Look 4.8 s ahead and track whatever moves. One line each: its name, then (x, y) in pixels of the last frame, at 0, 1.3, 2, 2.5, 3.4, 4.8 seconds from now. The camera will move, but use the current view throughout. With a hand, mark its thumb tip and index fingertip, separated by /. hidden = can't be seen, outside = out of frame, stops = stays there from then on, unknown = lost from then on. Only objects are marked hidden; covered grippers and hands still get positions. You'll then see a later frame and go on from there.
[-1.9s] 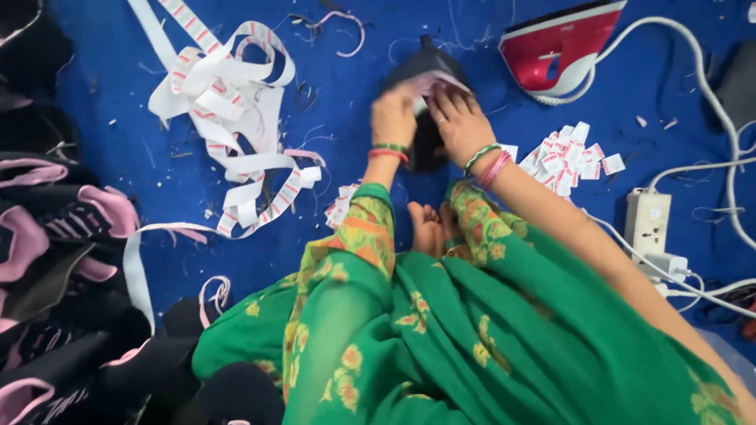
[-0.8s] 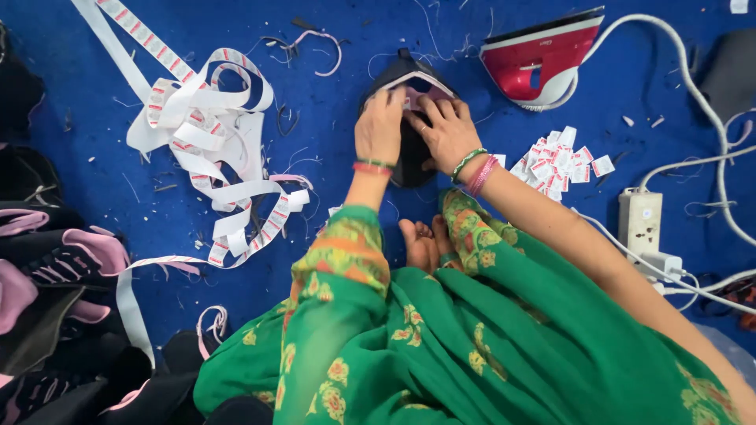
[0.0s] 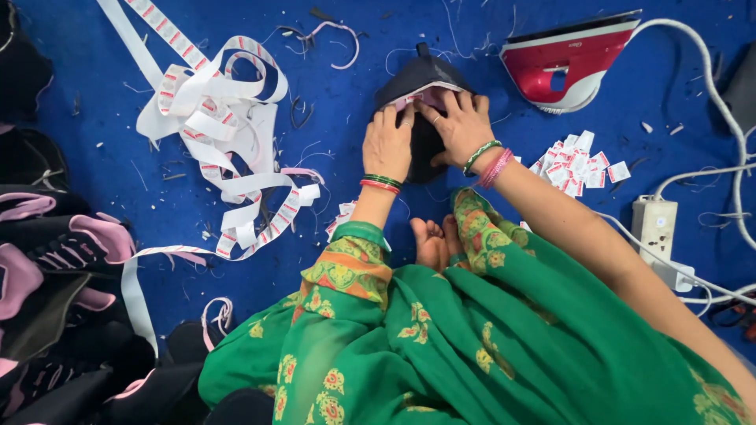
red and white iron: (567, 65) (487, 153) (477, 142) (465, 129) (451, 139) (473, 133)
small white label: (404, 104) (421, 101) (422, 101) hidden hidden hidden
left hand: (403, 130)/(409, 104) (401, 131)/(412, 96) (400, 139)/(412, 102) (401, 129)/(409, 103) (420, 143)/(405, 97) (411, 136)/(414, 100)
right hand: (437, 165)/(417, 103) (459, 145)/(466, 107) (443, 118)/(459, 87) (432, 117)/(443, 88) (430, 129)/(439, 102) (438, 120)/(455, 97)

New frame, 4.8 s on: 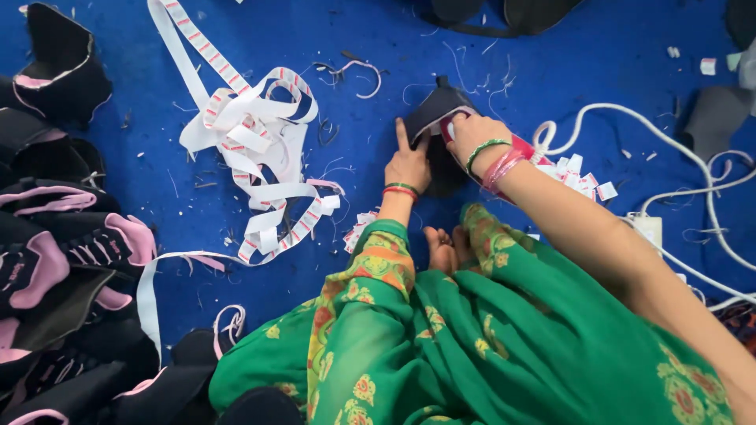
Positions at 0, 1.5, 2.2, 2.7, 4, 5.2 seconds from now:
red and white iron: (487, 146) (522, 88) (572, 91) stops
black shoe upper with pink lining: hidden hidden (28, 323) (447, 152) (443, 142) (438, 141)
small white label: hidden (501, 185) (501, 185) (501, 185) (501, 185) (427, 146)
left hand: (423, 161)/(427, 128) (278, 127)/(249, 85) (73, 292)/(79, 286) (385, 134)/(383, 133) (446, 163)/(443, 136) (425, 140)/(425, 125)
right hand: (450, 144)/(465, 125) (529, 89)/(536, 77) (564, 130)/(569, 128) (471, 180)/(471, 140) (518, 180)/(522, 172) (452, 171)/(447, 138)

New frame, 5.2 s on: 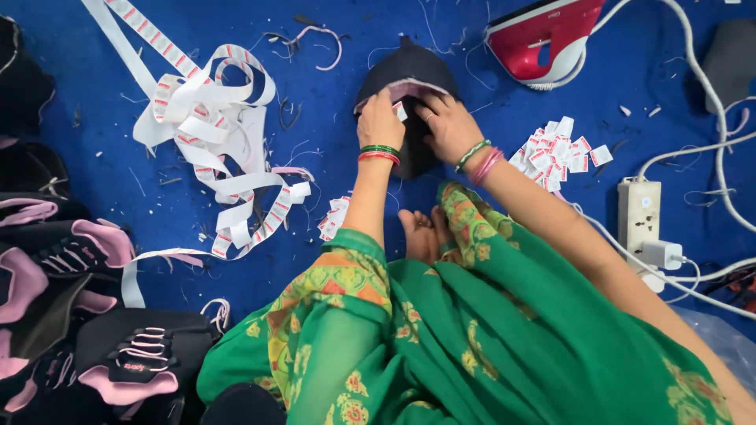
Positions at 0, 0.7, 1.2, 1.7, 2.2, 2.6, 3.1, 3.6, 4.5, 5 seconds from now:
red and white iron: (543, 42) (543, 42) (543, 42) (543, 42) (543, 42) (543, 42) (539, 44) (460, 122) (458, 121) (453, 111)
small white label: (400, 111) (416, 102) (418, 96) (417, 87) (405, 93) (413, 89) (415, 87) hidden hidden hidden
left hand: (395, 107)/(394, 89) (409, 97)/(407, 75) (411, 104)/(411, 91) (409, 114)/(410, 90) (409, 118)/(409, 90) (409, 116)/(409, 90) (411, 115)/(410, 89) (411, 114)/(411, 90) (405, 120)/(398, 95) (412, 121)/(400, 93)
right hand: (427, 138)/(418, 103) (436, 148)/(427, 116) (432, 142)/(425, 98) (433, 139)/(422, 93) (432, 138)/(420, 89) (470, 119)/(479, 101) (534, 56)/(572, 29) (430, 117)/(440, 82) (429, 108)/(436, 72) (424, 111)/(428, 80)

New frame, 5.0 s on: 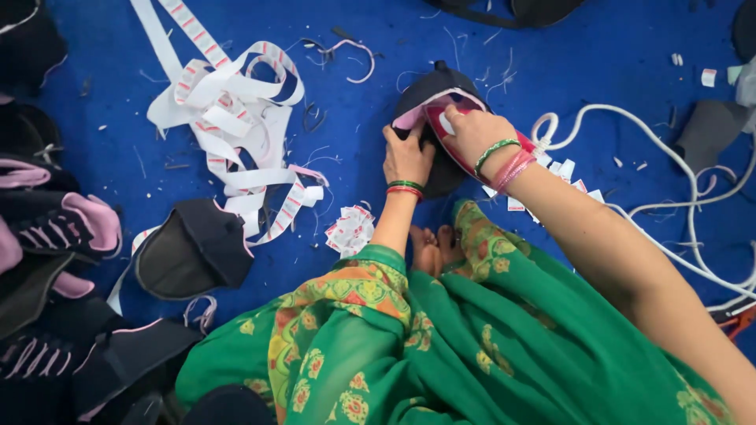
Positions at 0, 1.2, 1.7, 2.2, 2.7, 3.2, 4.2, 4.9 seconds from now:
red and white iron: (475, 139) (492, 167) (478, 135) (484, 142) (520, 183) (579, 47) (562, 101) (562, 101)
black shoe upper with pink lining: (194, 249) (194, 249) (194, 249) (194, 249) (194, 249) (194, 249) (423, 144) (443, 131)
left hand: (428, 147)/(420, 120) (430, 147)/(414, 114) (427, 147)/(418, 118) (419, 143)/(431, 111) (406, 131)/(414, 113) (314, 67)/outside (387, 140)/(385, 99) (440, 185)/(441, 152)
right hand: (446, 137)/(451, 111) (468, 161)/(473, 136) (447, 135)/(456, 110) (455, 137)/(470, 111) (488, 158)/(496, 136) (565, 63)/(598, 49) (451, 199)/(462, 149) (486, 141)/(459, 141)

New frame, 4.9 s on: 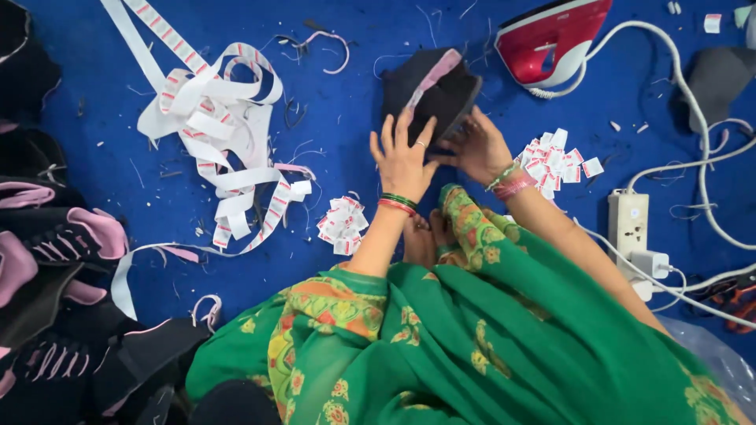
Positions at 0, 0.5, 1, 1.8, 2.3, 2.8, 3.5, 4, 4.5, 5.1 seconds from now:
black shoe upper with pink lining: (429, 100) (434, 128) (429, 184) hidden hidden hidden hidden hidden hidden hidden
black shoe upper with pink lining: hidden hidden hidden (180, 229) (410, 148) (431, 129) (424, 132) stops
small white label: (490, 166) (490, 166) (490, 166) (490, 166) (490, 166) (490, 166) (482, 158) (471, 166) (412, 148) (427, 119)
left hand: (431, 159)/(430, 123) (419, 141)/(409, 85) (315, 186)/(328, 171) (165, 250)/(83, 249) (385, 109)/(360, 105) (390, 113)/(389, 107) (397, 144)/(403, 135) (453, 155)/(464, 162) (406, 145)/(405, 132) (420, 113)/(409, 120)
right hand: (477, 107)/(449, 110) (446, 172)/(444, 162) (464, 169)/(441, 137) (391, 162)/(376, 138) (442, 175)/(454, 130) (494, 161)/(501, 154) (485, 161)/(498, 151) (492, 172)/(489, 167) (442, 161)/(445, 137) (431, 158)/(430, 124)

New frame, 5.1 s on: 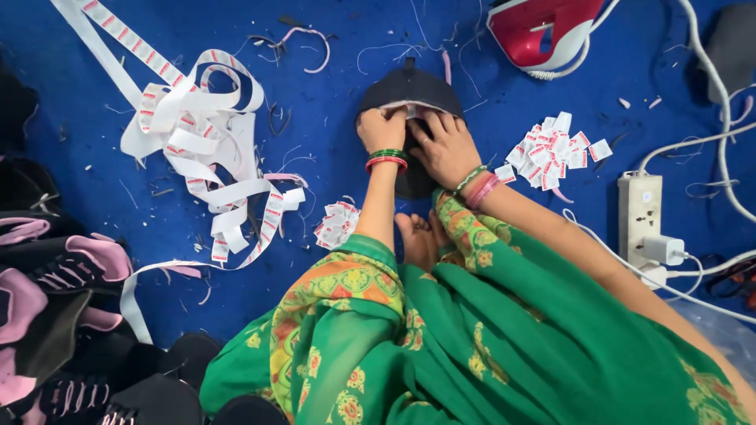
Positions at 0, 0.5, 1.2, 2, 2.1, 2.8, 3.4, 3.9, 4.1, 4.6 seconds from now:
red and white iron: (545, 34) (545, 34) (545, 34) (545, 34) (548, 11) (469, 117) (467, 121) (455, 131) (458, 136) (479, 128)
black shoe upper with pink lining: (412, 128) (414, 121) (416, 115) (417, 106) stops
small white label: (410, 111) hidden hidden (413, 94) (414, 95) hidden hidden hidden hidden (415, 97)
left hand: (402, 105)/(392, 113) (405, 98)/(398, 104) (402, 123)/(407, 94) (405, 126)/(409, 93) (406, 125)/(409, 94) (408, 118)/(408, 89) (408, 122)/(409, 103) (403, 120)/(378, 88) stops
right hand: (415, 153)/(410, 119) (431, 127)/(415, 100) (433, 120)/(414, 94) (523, 70)/(578, 47) (531, 46)/(583, 22) (434, 113)/(440, 79) (438, 111)/(445, 80) (435, 111)/(447, 80) (432, 124)/(434, 89) (446, 112)/(452, 80)

